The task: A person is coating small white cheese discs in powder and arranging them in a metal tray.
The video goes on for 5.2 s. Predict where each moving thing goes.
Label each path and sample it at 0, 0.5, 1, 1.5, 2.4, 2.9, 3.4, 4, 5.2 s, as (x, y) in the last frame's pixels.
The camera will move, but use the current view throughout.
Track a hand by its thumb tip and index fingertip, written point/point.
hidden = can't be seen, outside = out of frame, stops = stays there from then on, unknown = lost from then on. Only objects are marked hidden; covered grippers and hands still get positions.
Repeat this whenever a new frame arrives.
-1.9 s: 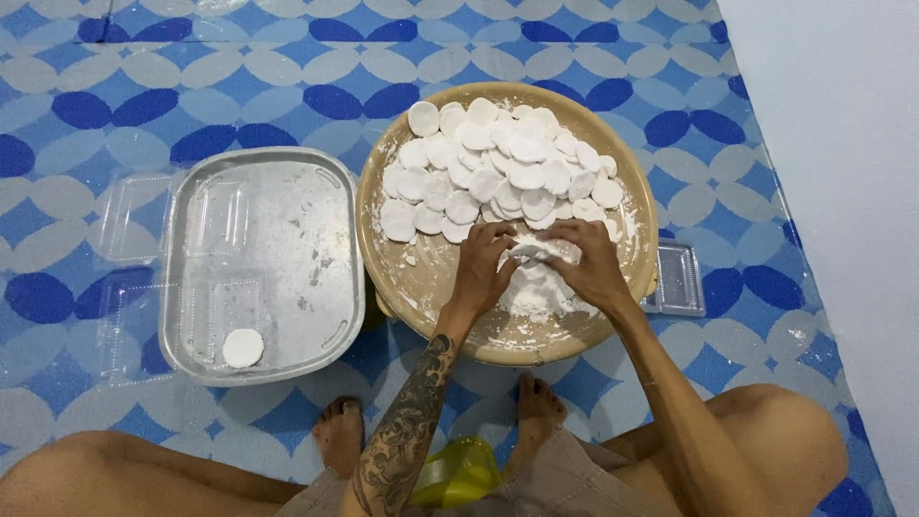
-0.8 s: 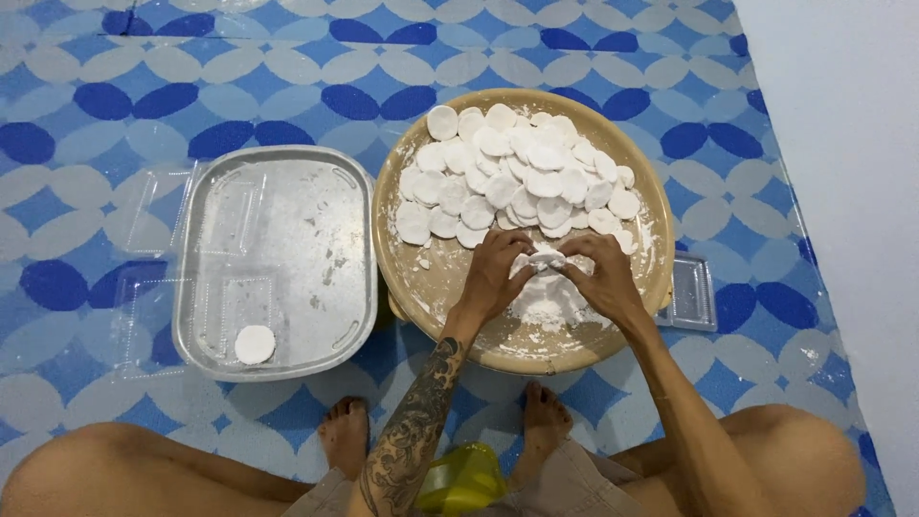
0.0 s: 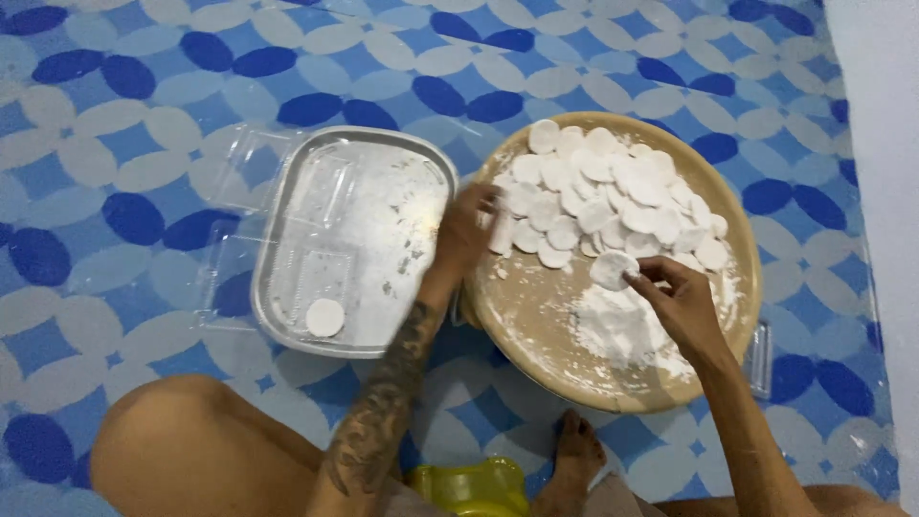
white cheese disc: (613, 270) (388, 168) (327, 161) stops
white cheese disc: (492, 226) (492, 226) (492, 226) (492, 226) (492, 226) (492, 226) (491, 224) (495, 232) (618, 298)
clear plastic clamshell container: (284, 178) (284, 178) (284, 178) (282, 169) (284, 160) (281, 158) (295, 178) stops
left hand: (501, 212)/(499, 190) (350, 216)/(338, 214) (342, 206)/(346, 207) (323, 195)/(316, 174) (304, 189)/(297, 171) (328, 178)/(329, 166) (476, 237)/(482, 213) (478, 233)/(476, 224) (533, 303)/(550, 277)
right hand: (627, 280)/(627, 269) (398, 167)/(407, 163) (336, 162)/(338, 153) (332, 166)/(336, 140) (348, 176)/(347, 156) (361, 177)/(359, 157) (507, 225)/(502, 210) (514, 245)/(511, 222) (614, 310)/(616, 285)

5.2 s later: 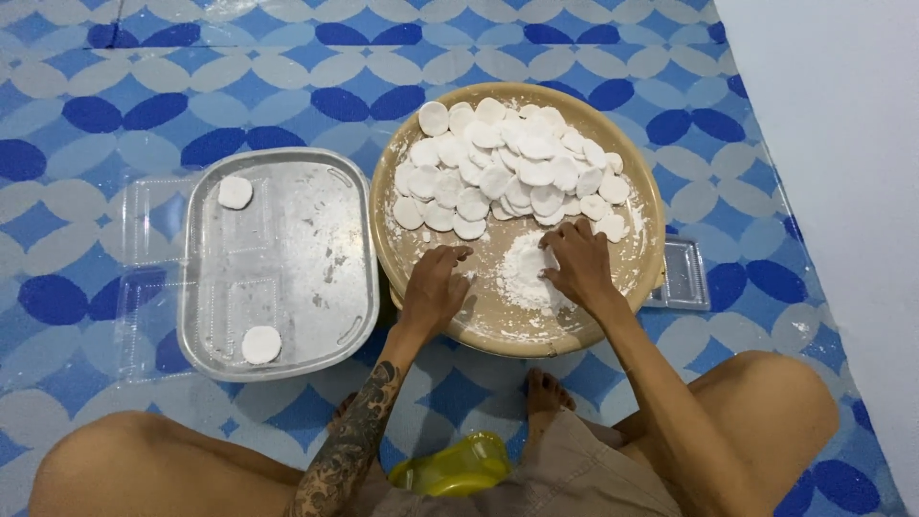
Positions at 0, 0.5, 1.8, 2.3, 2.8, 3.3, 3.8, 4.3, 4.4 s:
white cheese disc: (547, 258) (547, 256) (527, 257) (529, 256) (531, 256) (534, 251) (533, 251) (540, 247) (543, 245)
left hand: (463, 282)/(472, 254) (464, 285)/(472, 255) (509, 273)/(516, 238) (521, 268)/(526, 240) (517, 266)/(522, 250) (521, 265)/(525, 245) (523, 248)/(523, 265) (523, 255)/(526, 245) (526, 254)/(529, 239)
right hand: (547, 271)/(544, 247) (550, 272)/(546, 261) (540, 269)/(543, 259) (548, 264)/(548, 259) (547, 264)/(544, 257) (547, 262)/(546, 251) (537, 251)/(541, 251) (548, 252)/(552, 239) (546, 258)/(551, 241)

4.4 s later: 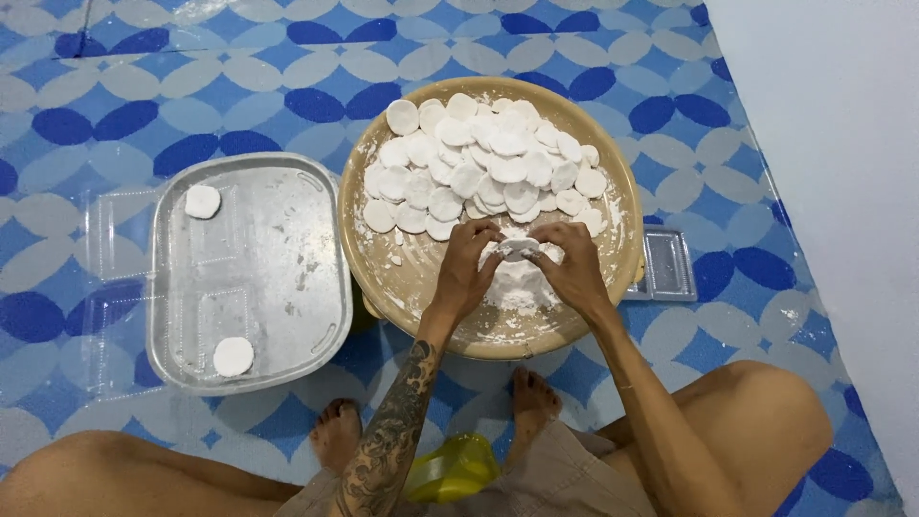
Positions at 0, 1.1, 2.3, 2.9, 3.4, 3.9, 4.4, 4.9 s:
left hand: (502, 256)/(503, 241) (493, 237)/(503, 251) (509, 251)/(500, 230) (506, 241)/(503, 233) (505, 246)/(504, 237) (506, 248)/(503, 242) (511, 255)/(506, 248) (493, 232)/(503, 217)
right hand: (524, 258)/(528, 242) (516, 238)/(518, 240) (523, 254)/(528, 243) (524, 250)/(526, 239) (520, 255)/(529, 232) (520, 246)/(529, 228) (521, 249)/(530, 227) (530, 239)/(533, 232)

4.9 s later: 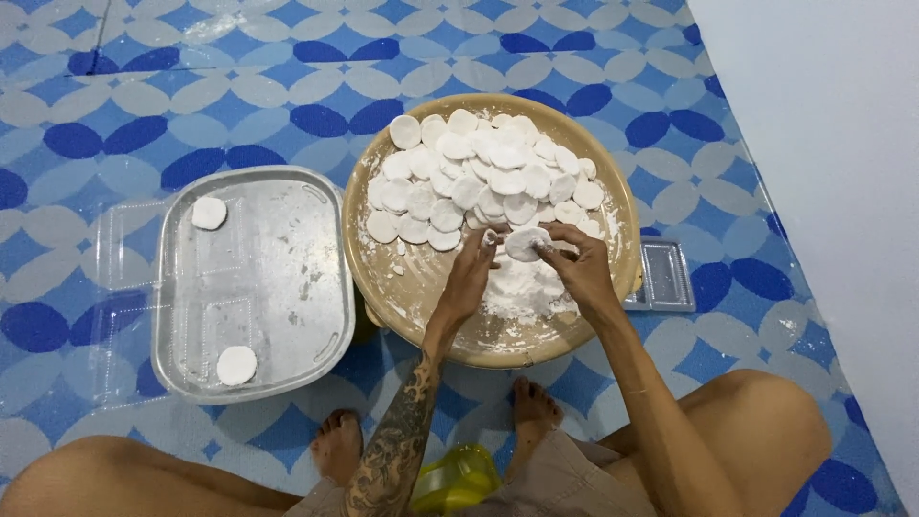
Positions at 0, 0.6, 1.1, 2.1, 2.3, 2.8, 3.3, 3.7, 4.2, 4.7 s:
white cheese disc: (527, 244) (521, 248) (509, 248) (519, 254) (519, 254) (519, 252) (508, 248) (364, 240) (224, 305) (234, 295)
left hand: (495, 238)/(505, 224) (492, 247)/(499, 235) (498, 250)/(497, 246) (502, 263)/(502, 255) (504, 263)/(503, 256) (505, 261)/(503, 255) (493, 260)/(487, 251) (347, 256)/(339, 250) (201, 312)/(193, 319) (209, 300)/(207, 297)
right hand: (531, 245)/(534, 238) (526, 251)/(528, 246) (512, 275)/(522, 262) (528, 266)/(530, 252) (527, 264)/(530, 256) (524, 267)/(532, 251) (522, 259)/(526, 247) (379, 253)/(384, 240) (237, 309)/(241, 302) (245, 292)/(252, 286)

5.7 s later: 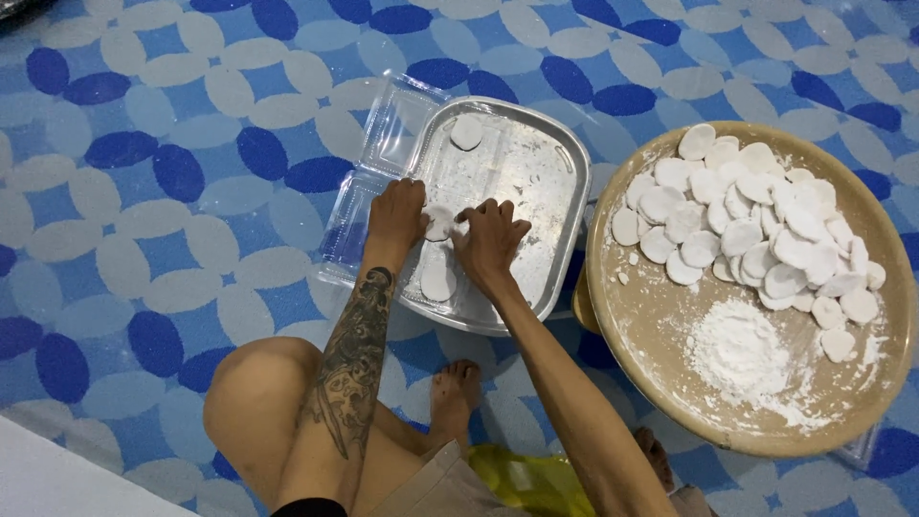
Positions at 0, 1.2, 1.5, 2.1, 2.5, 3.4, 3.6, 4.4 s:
white cheese disc: (438, 283) (464, 239) (463, 236) (458, 231) (459, 231) (445, 230) stops
left hand: (421, 216)/(415, 204) (434, 227)/(432, 215) (423, 235)/(423, 219) (428, 237)/(427, 207) (426, 230)/(425, 206) (658, 273)/(648, 265) (669, 269)/(649, 265) (667, 272)/(649, 258)
right hand: (456, 231)/(462, 222) (470, 238)/(478, 227) (476, 232)/(477, 219) (472, 239)/(476, 222) (469, 241)/(476, 217) (719, 312)/(723, 299) (709, 309)/(716, 297) (714, 301)/(715, 287)

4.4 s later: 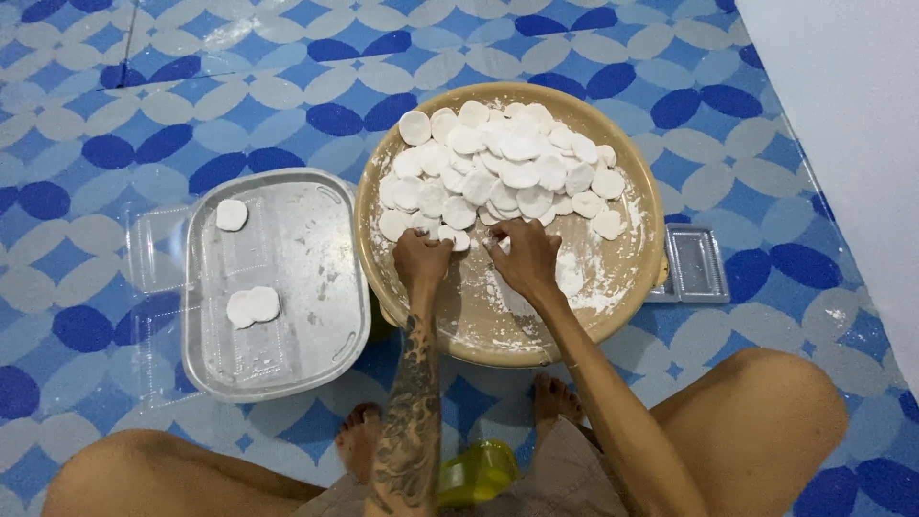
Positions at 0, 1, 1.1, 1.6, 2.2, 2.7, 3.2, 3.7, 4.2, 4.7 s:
white cheese disc: (454, 238) (517, 262) (515, 267) (513, 270) (521, 268) (525, 274) (528, 271) (513, 265) stops
left hand: (444, 245)/(429, 240) (426, 290)/(431, 265) (423, 289)/(428, 264) (421, 293)/(426, 268) (418, 293)/(425, 266) (419, 291)/(425, 265) (424, 297)/(432, 270) (481, 282)/(479, 248) (496, 276)/(498, 264) (500, 277)/(500, 262)
right hand: (493, 247)/(489, 235) (518, 262)/(520, 260) (521, 275)/(521, 271) (522, 277)/(512, 260) (529, 268)/(524, 259) (532, 282)/(528, 273) (528, 286)/(526, 258) (532, 260)/(524, 248) (532, 272)/(531, 261) (527, 268)/(528, 257)

